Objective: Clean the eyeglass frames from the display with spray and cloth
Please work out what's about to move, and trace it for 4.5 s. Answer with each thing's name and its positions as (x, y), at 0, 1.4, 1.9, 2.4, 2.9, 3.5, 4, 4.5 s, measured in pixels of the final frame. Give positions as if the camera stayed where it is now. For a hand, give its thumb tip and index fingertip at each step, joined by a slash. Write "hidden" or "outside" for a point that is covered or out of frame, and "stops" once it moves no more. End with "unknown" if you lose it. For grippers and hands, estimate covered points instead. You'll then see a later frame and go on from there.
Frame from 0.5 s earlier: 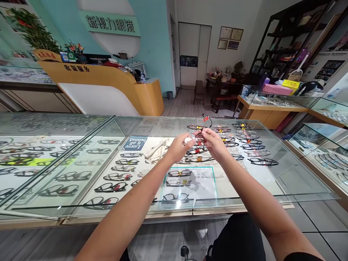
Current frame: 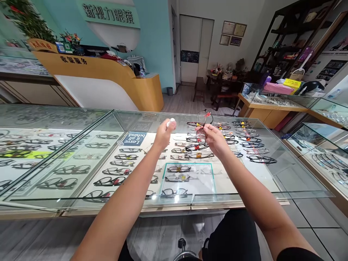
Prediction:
small white spray bottle with blue label: (171, 124) (143, 126) stops
cream cleaning cloth: (149, 148) (159, 146) (168, 136) (179, 136) (180, 136) (180, 138) (182, 138) (184, 135)
left hand: (175, 121)/(174, 129) (163, 136)/(159, 137) (172, 117)/(170, 124) (174, 124)/(175, 126) (177, 128)/(180, 127) (183, 132)/(179, 132) (183, 128)/(179, 130) (188, 129)/(180, 123)

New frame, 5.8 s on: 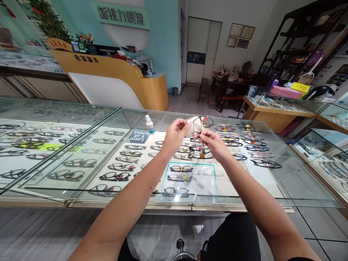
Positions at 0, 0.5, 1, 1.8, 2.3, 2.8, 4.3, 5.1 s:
cream cleaning cloth: (192, 128) (195, 128) (196, 132) (194, 134) (194, 133) (194, 134) (192, 135) (193, 130)
left hand: (195, 123)/(187, 127) (197, 126)/(192, 129) (195, 127)/(197, 133) (203, 139)/(197, 135) (204, 137)/(196, 132) (193, 126)/(195, 133) (195, 126)/(193, 134) (189, 121)/(192, 128)
right hand: (198, 135)/(200, 138) (197, 136)/(197, 140) (199, 140)/(197, 140) (201, 139)/(197, 142) (200, 139)/(197, 142) (199, 139)/(196, 142) (199, 140)/(196, 144) (203, 133)/(202, 138)

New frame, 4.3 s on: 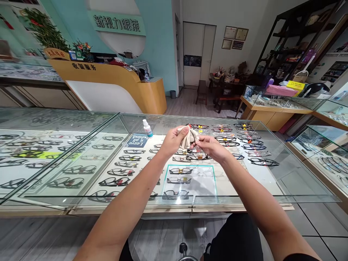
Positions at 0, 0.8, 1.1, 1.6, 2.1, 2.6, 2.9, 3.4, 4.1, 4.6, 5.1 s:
cream cleaning cloth: (189, 137) (190, 132) (192, 140) (196, 147) (196, 148) (198, 145) (194, 143) (196, 144) (195, 144) stops
dark-rimmed eyeglasses with red tag: (194, 138) (196, 132) (204, 129) (199, 130) (198, 130) (199, 128) (196, 126) (200, 128) stops
left hand: (191, 128)/(190, 136) (185, 124)/(189, 130) (191, 129)/(192, 140) (200, 136)/(195, 148) (207, 144)/(200, 145) (208, 141)/(202, 135) (198, 133)/(195, 137) (205, 139)/(202, 138) (199, 134)/(196, 137) (203, 140)/(202, 137) (197, 134)/(196, 137)
right hand: (195, 142)/(193, 146) (199, 135)/(199, 140) (207, 128)/(204, 129) (201, 133)/(202, 136) (201, 132)/(196, 136) (203, 129)/(197, 131) (197, 134)/(192, 130) (202, 129)/(198, 132) (199, 131)/(193, 134) (203, 129)/(196, 131) (198, 133)/(193, 134)

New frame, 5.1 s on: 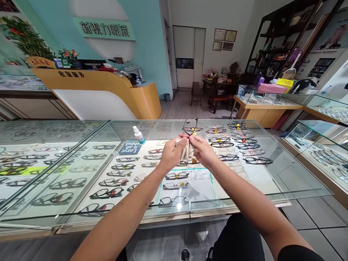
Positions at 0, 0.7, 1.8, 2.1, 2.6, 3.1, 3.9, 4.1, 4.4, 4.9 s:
cream cleaning cloth: (186, 149) (169, 138) (167, 138) (162, 136) (164, 136) (165, 136) (167, 94) (166, 99) (158, 95) (153, 93)
dark-rimmed eyeglasses with red tag: (190, 132) (194, 130) (192, 133) (185, 127) (187, 128) (187, 128) (213, 87) (210, 94) (199, 88) (196, 79)
left hand: (189, 138)/(189, 140) (186, 140)/(173, 132) (187, 141)/(176, 128) (181, 136)/(169, 124) (183, 137)/(171, 124) (184, 137)/(171, 124) (202, 109)/(178, 72) (199, 113)/(177, 78) (190, 107)/(165, 74) (190, 97)/(163, 59)
right hand: (189, 137)/(185, 139) (198, 133)/(198, 140) (223, 117)/(229, 135) (213, 131)/(222, 141) (191, 191)/(196, 190) (197, 185)/(199, 179) (239, 107)/(254, 81) (227, 107)/(234, 84) (218, 106)/(227, 84) (220, 97)/(232, 66)

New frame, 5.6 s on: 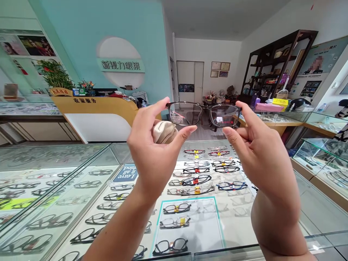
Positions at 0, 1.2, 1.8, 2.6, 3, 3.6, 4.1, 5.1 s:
cream cleaning cloth: (165, 133) (167, 133) (170, 134) (173, 134) (170, 132) (166, 132) stops
dark-rimmed eyeglasses with red tag: (205, 113) (207, 116) (208, 116) (209, 115) (202, 112) (198, 112) (197, 113) (191, 111)
left hand: (198, 129)/(176, 103) (198, 130)/(178, 106) (202, 132)/(180, 104) (201, 129)/(176, 100) (197, 126)/(170, 99) (192, 121)/(161, 94) (193, 122)/(163, 98) (185, 122)/(157, 99)
right hand: (226, 129)/(233, 103) (222, 129)/(226, 112) (222, 130)/(227, 113) (223, 127)/(234, 108) (220, 125)/(234, 102) (213, 124)/(227, 102) (209, 125)/(219, 107) (223, 116)/(226, 108)

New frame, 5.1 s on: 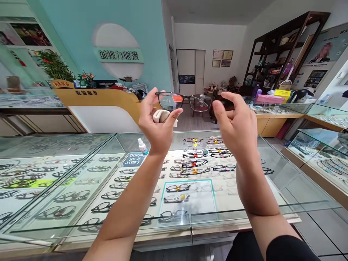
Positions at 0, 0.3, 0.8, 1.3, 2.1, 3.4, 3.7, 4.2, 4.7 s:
cream cleaning cloth: (164, 117) (168, 138) (177, 149) (178, 151) (180, 150) (190, 160) (192, 162) (168, 156) (164, 155)
dark-rimmed eyeglasses with red tag: (186, 101) (187, 126) (195, 141) (197, 143) (199, 144) (195, 175) (199, 177) (220, 154) (221, 153)
left hand: (181, 110)/(156, 90) (185, 132)/(165, 119) (193, 146)/(177, 136) (193, 148)/(178, 137) (195, 148)/(183, 138) (195, 164)/(204, 167) (198, 166)/(206, 171) (173, 135)/(176, 152) (167, 138)/(169, 151)
right hand: (212, 104)/(217, 98) (216, 122)/(212, 125) unknown

